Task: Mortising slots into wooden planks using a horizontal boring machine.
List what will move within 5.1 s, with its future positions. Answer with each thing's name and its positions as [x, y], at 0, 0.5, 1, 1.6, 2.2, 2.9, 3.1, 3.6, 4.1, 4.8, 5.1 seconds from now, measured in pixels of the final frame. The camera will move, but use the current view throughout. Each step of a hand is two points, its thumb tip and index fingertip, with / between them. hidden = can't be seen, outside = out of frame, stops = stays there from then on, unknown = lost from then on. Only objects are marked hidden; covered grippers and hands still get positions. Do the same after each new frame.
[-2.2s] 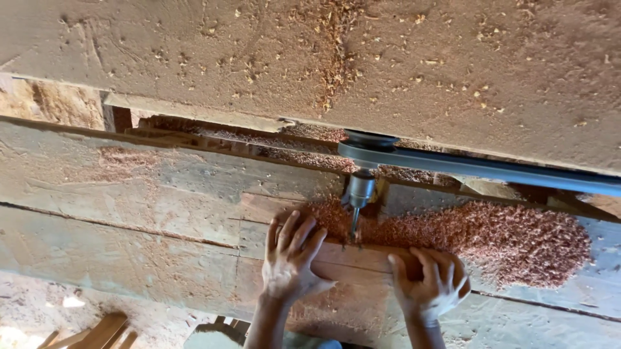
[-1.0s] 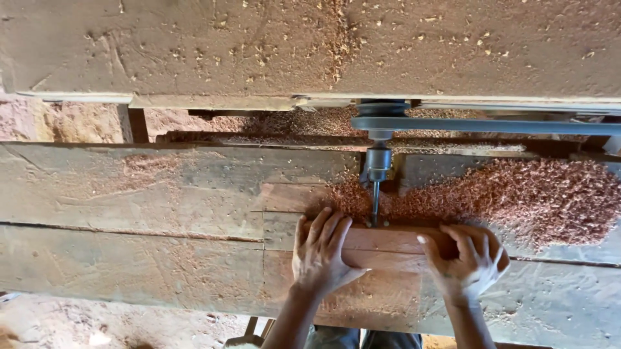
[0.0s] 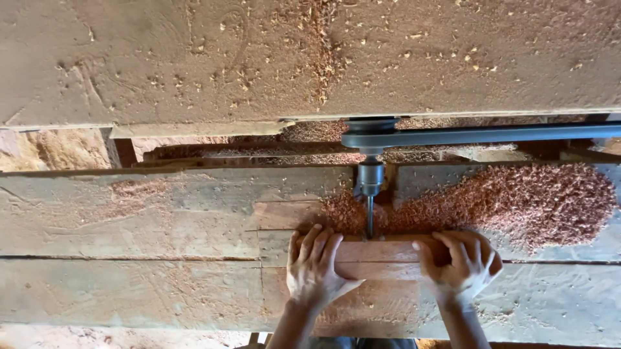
reddish wooden plank: [383, 260] [386, 268] [392, 291] [387, 259] [386, 258] [393, 267] [392, 263] [393, 256] [388, 257] [392, 287] [384, 288]
left hand: [368, 267]/[338, 235] [370, 282]/[340, 246] [372, 303]/[347, 272] [359, 273]/[331, 240] [359, 272]/[336, 232] [365, 282]/[340, 247] [363, 278]/[340, 242] [364, 268]/[341, 234] [356, 270]/[336, 238] [392, 315]/[376, 266] [358, 306]/[334, 263]
right hand: [421, 238]/[439, 238] [421, 244]/[437, 244] [424, 289]/[445, 276] [421, 235]/[442, 234] [432, 239]/[448, 233] [438, 243]/[448, 241] [437, 239]/[447, 238] [443, 233]/[451, 233] [433, 228]/[445, 233] [427, 268]/[439, 264] [424, 270]/[438, 265]

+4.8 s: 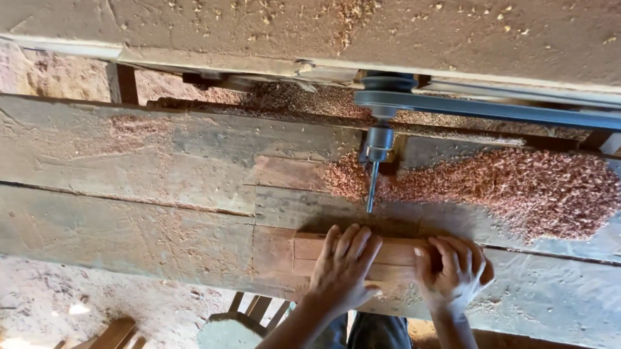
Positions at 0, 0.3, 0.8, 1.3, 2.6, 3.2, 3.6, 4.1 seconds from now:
reddish wooden plank: [383, 259] [375, 259] [367, 236] [366, 235] [366, 231] stops
left hand: [379, 288]/[370, 236] [345, 276]/[327, 229] [341, 247]/[319, 209] [342, 248]/[321, 206] [337, 240]/[322, 204] [336, 242]/[320, 200] [334, 240]/[320, 198] [332, 233]/[319, 200]
right hand: [421, 243]/[433, 240] [417, 244]/[431, 242] [406, 225]/[428, 222] [406, 221]/[427, 220] [409, 217]/[429, 220] [415, 209]/[425, 214] [418, 216]/[424, 214] [423, 207]/[424, 215]

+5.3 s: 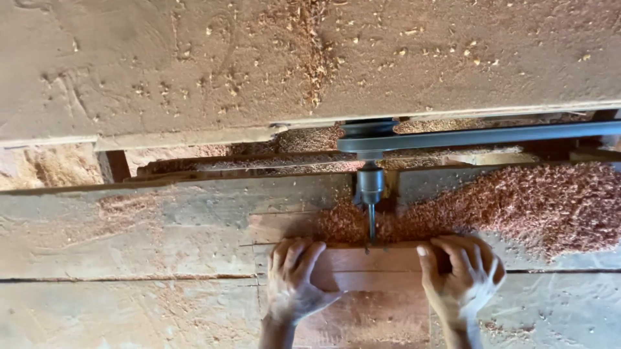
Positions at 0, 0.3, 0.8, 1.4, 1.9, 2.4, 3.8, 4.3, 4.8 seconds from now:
left hand: [349, 278]/[322, 244] [343, 286]/[324, 254] [342, 281]/[328, 254] [338, 284]/[327, 254] [348, 286]/[327, 253] stops
right hand: [424, 242]/[436, 243] [428, 251]/[439, 256] [429, 248]/[438, 253] [430, 246]/[437, 252] [429, 245]/[437, 251] [429, 245]/[437, 250] [430, 242]/[438, 247] stops

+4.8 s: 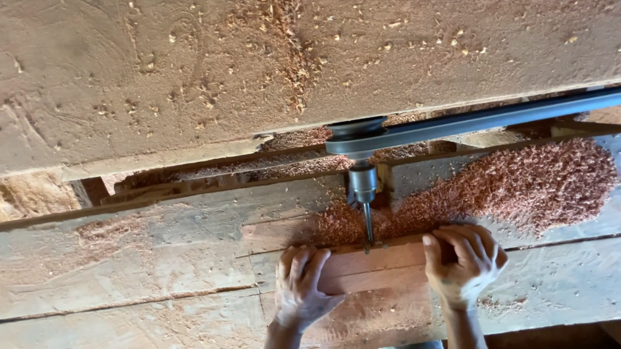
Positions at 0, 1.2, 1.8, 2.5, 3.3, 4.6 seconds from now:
left hand: [351, 284]/[327, 252] [350, 275]/[326, 246] [340, 278]/[329, 250] [344, 270]/[332, 245] [343, 276]/[325, 247] [337, 273]/[324, 249]
right hand: [431, 234]/[438, 235] [440, 223]/[437, 232] [440, 233]/[440, 240] [445, 227]/[444, 233] [437, 223]/[439, 231] [435, 227]/[436, 234]

